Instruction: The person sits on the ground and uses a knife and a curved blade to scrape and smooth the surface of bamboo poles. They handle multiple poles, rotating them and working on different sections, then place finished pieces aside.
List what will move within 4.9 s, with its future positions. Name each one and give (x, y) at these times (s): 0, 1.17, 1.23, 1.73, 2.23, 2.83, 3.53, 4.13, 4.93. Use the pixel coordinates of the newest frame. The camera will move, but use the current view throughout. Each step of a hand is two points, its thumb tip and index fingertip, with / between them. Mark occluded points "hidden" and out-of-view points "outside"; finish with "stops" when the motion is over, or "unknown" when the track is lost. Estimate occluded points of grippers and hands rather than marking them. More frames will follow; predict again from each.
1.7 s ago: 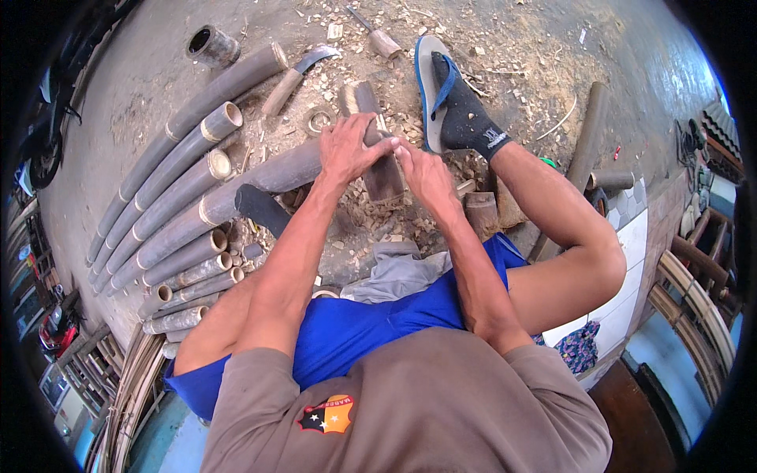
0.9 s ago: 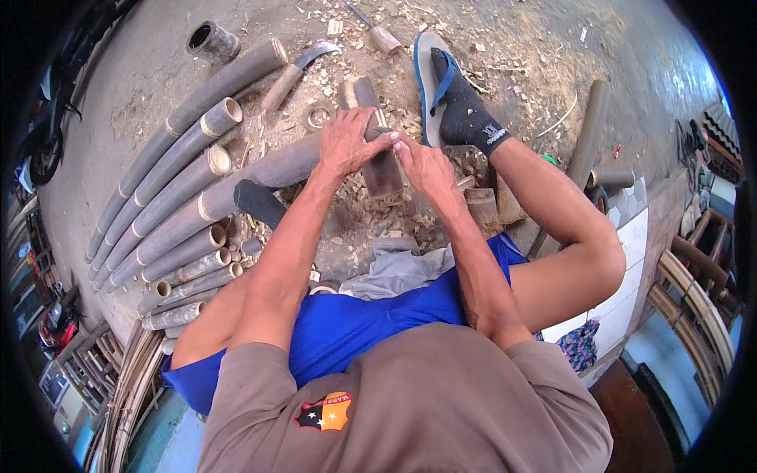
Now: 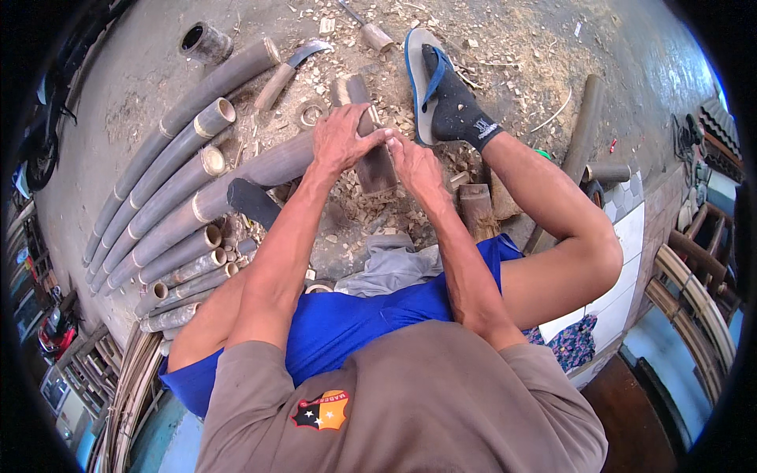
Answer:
small carving knife: (382, 130) (378, 125) (381, 126) (390, 123) (394, 131) (400, 122) (395, 118) (385, 130) (385, 132)
left hand: (390, 139)/(365, 106) (383, 132)/(361, 104) (385, 131)/(363, 104) (389, 124)/(362, 101) (380, 143)/(363, 103) (381, 141)/(363, 102) (385, 134)/(364, 100) stops
right hand: (393, 143)/(395, 137) (390, 135)/(391, 129) (392, 136)/(394, 130) (392, 127)/(395, 128) (401, 138)/(400, 130) (406, 127)/(405, 127) (401, 121)/(402, 122) (395, 137)/(397, 135) (394, 138)/(394, 134)

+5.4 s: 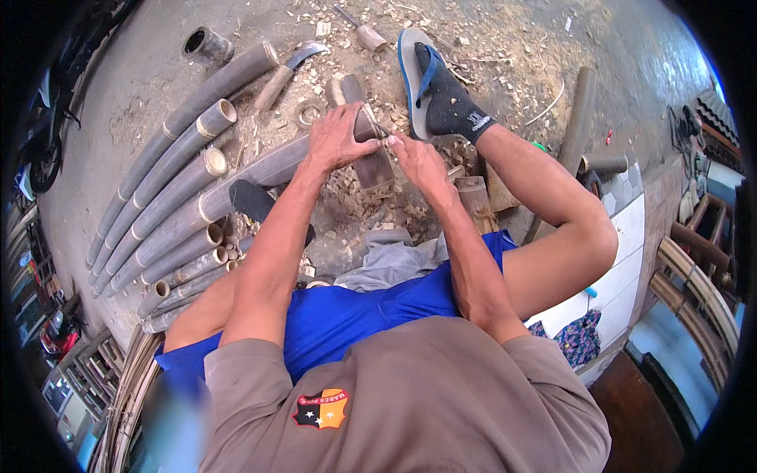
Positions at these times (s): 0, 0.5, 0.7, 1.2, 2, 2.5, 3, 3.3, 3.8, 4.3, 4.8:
small carving knife: (384, 134) (381, 128) (377, 125) (397, 125) (381, 125) (380, 125) (378, 132) (376, 133) (380, 128) (378, 119) (378, 130)
left hand: (377, 143)/(359, 104) (386, 129)/(359, 104) (382, 128)/(355, 100) (378, 142)/(356, 106) (384, 125)/(357, 102) (383, 126)/(354, 105) (371, 142)/(357, 100) (382, 139)/(358, 103) (382, 132)/(360, 100) (382, 124)/(359, 99) (372, 142)/(358, 101)
right hand: (395, 139)/(393, 135) (389, 135)/(391, 130) (387, 132)/(389, 128) (402, 132)/(402, 133) (389, 133)/(389, 125) (386, 132)/(386, 126) (386, 138)/(389, 127) (387, 142)/(390, 131) (388, 136)/(389, 127) (386, 126)/(387, 122) (384, 136)/(388, 128)

